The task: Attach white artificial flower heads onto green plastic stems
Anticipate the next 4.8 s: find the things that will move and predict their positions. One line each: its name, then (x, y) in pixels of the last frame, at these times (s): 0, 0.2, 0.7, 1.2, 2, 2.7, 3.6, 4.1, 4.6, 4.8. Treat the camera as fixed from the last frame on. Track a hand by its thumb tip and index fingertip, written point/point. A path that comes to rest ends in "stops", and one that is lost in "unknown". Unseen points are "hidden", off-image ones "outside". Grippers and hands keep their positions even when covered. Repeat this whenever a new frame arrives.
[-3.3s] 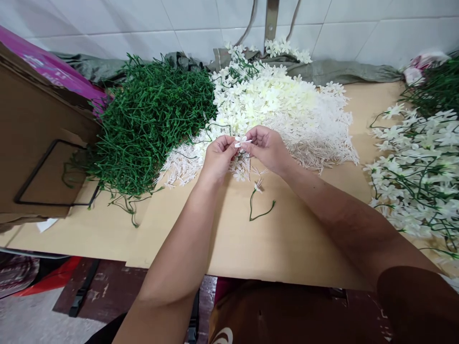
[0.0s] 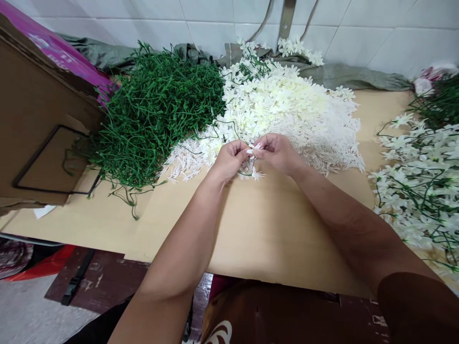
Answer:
green forked stem with white blossom: (246, 168) (244, 170) (246, 170) (249, 166) (250, 166) (251, 162) stops
white flower head: (253, 150) (253, 151) (252, 151) (258, 144) (257, 145) (255, 143) stops
left hand: (256, 152)/(247, 154) (259, 154)/(247, 156) (258, 152)/(247, 155) (263, 145)/(251, 153) (259, 142)/(251, 157) (257, 145)/(249, 147) (247, 147)/(243, 154) (253, 139)/(244, 153) (251, 140)/(242, 154) (254, 141)/(242, 155)
right hand: (247, 156)/(258, 150) (250, 160)/(260, 151) (246, 157)/(260, 152) (256, 147)/(262, 147) (252, 146)/(259, 145) (250, 146)/(260, 145) (251, 141)/(262, 142) (251, 143)/(262, 141) (250, 142)/(263, 142) (246, 147)/(261, 146)

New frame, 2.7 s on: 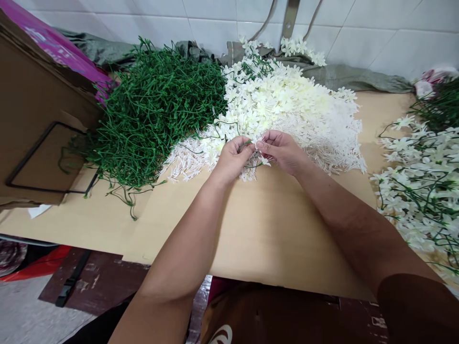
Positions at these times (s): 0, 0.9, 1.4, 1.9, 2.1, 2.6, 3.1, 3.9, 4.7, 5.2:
green forked stem with white blossom: (253, 162) (252, 158) (253, 159) (252, 158) (252, 159) (252, 162) (254, 165) (252, 163) (249, 168) (252, 173)
white flower head: (257, 143) (259, 140) (261, 139) (261, 139) (260, 141) (258, 144) (258, 145) (258, 146) (259, 151) (261, 155)
left hand: (260, 145)/(252, 148) (249, 147)/(246, 154) (256, 139)/(247, 153) (253, 140)/(245, 154) (257, 141)/(245, 155) (262, 139)/(246, 157) (264, 140)/(249, 158) (262, 138)/(248, 156) (264, 148)/(244, 161) (271, 154)/(249, 166)
right hand: (254, 146)/(262, 146) (255, 142)/(264, 143) (254, 143)/(265, 141) (253, 143)/(266, 143) (249, 147)/(264, 146) (250, 151)/(262, 148) (250, 153)/(264, 149) (251, 152)/(259, 147) (257, 157)/(264, 153) (259, 161)/(266, 157)

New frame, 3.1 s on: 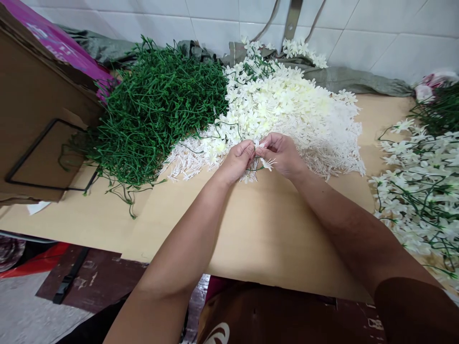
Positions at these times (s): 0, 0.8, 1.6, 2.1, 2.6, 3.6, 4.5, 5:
green forked stem with white blossom: (254, 165) (252, 163) (248, 169) (251, 173) (250, 171) (248, 171) (256, 163) (347, 122)
white flower head: (258, 146) (257, 146) (259, 151) (260, 156) (259, 152) (258, 149) (260, 150) (374, 118)
left hand: (264, 141)/(249, 158) (262, 139)/(248, 156) (264, 149)/(244, 162) (270, 155)/(249, 166) (265, 147)/(245, 162) (267, 144)/(248, 159) stops
right hand: (250, 153)/(264, 150) (251, 152)/(259, 148) (256, 158)/(264, 154) (259, 162)/(266, 158) (257, 156)/(265, 156) (252, 152)/(266, 152) (251, 155)/(261, 153) (371, 123)/(371, 123)

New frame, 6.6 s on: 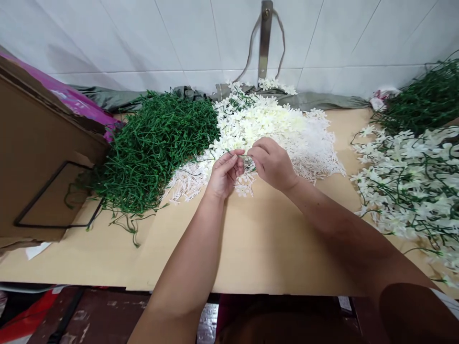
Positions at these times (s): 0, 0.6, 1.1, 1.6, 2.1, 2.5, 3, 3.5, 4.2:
bare green forked stem: (242, 158) (247, 186) (252, 186) (248, 157) (230, 160) (225, 165) (221, 169) (224, 171) (264, 225)
left hand: (241, 153)/(241, 152) (238, 154)/(235, 156) (261, 172)/(256, 168) (246, 156)/(244, 160) (233, 149)/(232, 145) (229, 150)/(227, 144) (219, 140)/(225, 154) (218, 146)/(220, 156) (259, 197)/(260, 199)
right hand: (254, 153)/(247, 160) (262, 178)/(252, 176) (261, 165)/(256, 168) (261, 150)/(253, 152) (255, 169)/(250, 173) (233, 186)/(230, 183) (241, 169)/(237, 167) (240, 170)/(237, 170) (243, 167)/(237, 168)

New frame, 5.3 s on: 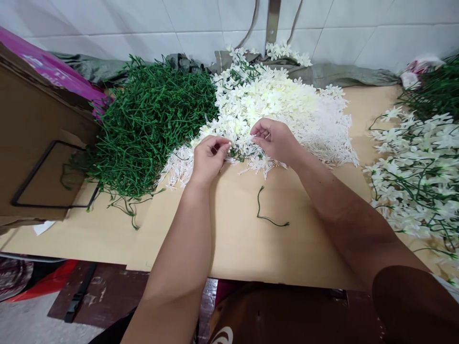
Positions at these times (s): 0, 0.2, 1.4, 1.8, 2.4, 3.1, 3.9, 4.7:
white flower head: hidden hidden hidden hidden (235, 163) (238, 155) (238, 150) (239, 149)
thin white flower stamen: (254, 137) (255, 136) (242, 144) (244, 146) (237, 156) (239, 148) stops
left hand: (230, 146)/(230, 144) (226, 138)/(223, 137) (242, 142)/(238, 141) (240, 165)/(238, 164) (235, 163)/(231, 163) (237, 153)/(232, 154) (238, 146)/(230, 148) (238, 145)/(232, 148)
right hand: (254, 139)/(251, 139) (253, 139)/(254, 136) (245, 147)/(245, 150) (242, 148)/(246, 146) (236, 160)/(239, 160) (238, 149)/(243, 151) stops

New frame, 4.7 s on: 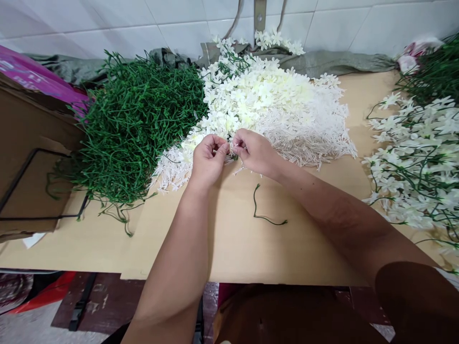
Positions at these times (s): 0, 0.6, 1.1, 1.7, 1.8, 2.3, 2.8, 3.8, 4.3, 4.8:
bare green forked stem: (260, 216) (260, 216) (260, 216) (260, 216) (260, 216) (260, 216) (260, 216) (260, 216) (261, 215) (240, 191)
white flower head: (231, 147) (230, 146) (237, 142) (234, 141) (232, 142) (231, 139) (229, 139) (233, 138) (246, 124) (242, 138)
thin white flower stamen: (234, 145) (233, 142) (242, 137) (240, 136) (239, 139) (236, 141) (233, 141) (237, 138) (249, 122) (245, 135)
left hand: (230, 142)/(224, 146) (235, 139)/(225, 145) (238, 140)/(232, 143) (241, 141)/(229, 144) (239, 141)/(229, 144) (239, 138)/(230, 139) (234, 136)/(223, 140) (234, 136)/(225, 141) (264, 192)/(249, 188) (256, 182)/(252, 183)
right hand: (233, 148)/(238, 147) (230, 146)/(234, 146) (233, 139)/(239, 137) (224, 139)/(237, 139) (222, 144)/(236, 141) (234, 143)/(234, 140) (231, 142)/(233, 141) (228, 146)/(237, 141) (243, 128)/(246, 125) (241, 139)/(246, 133)

